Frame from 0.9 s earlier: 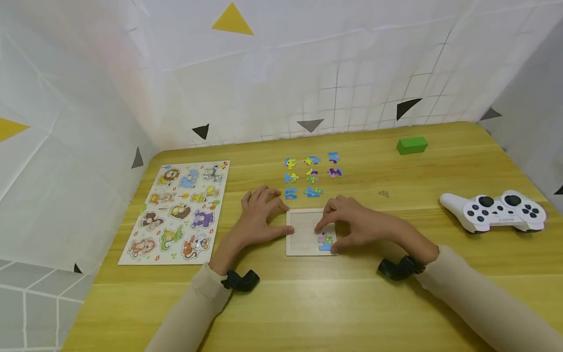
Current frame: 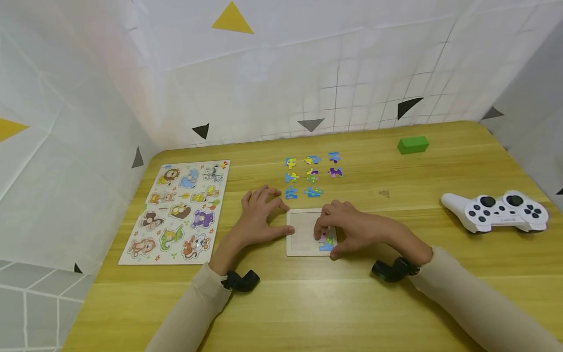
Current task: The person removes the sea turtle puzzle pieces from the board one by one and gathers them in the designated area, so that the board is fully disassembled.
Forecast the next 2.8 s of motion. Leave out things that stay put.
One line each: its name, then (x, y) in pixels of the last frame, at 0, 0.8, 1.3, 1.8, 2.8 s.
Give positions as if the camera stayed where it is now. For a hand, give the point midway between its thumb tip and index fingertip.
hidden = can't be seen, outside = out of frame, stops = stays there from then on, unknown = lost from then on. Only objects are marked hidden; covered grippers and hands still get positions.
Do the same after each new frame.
blue and green jigsaw piece: (326, 242) (326, 242) (327, 240) (337, 208) (337, 192)
right hand: (331, 250) (330, 250) (328, 244) (338, 212) (339, 192)

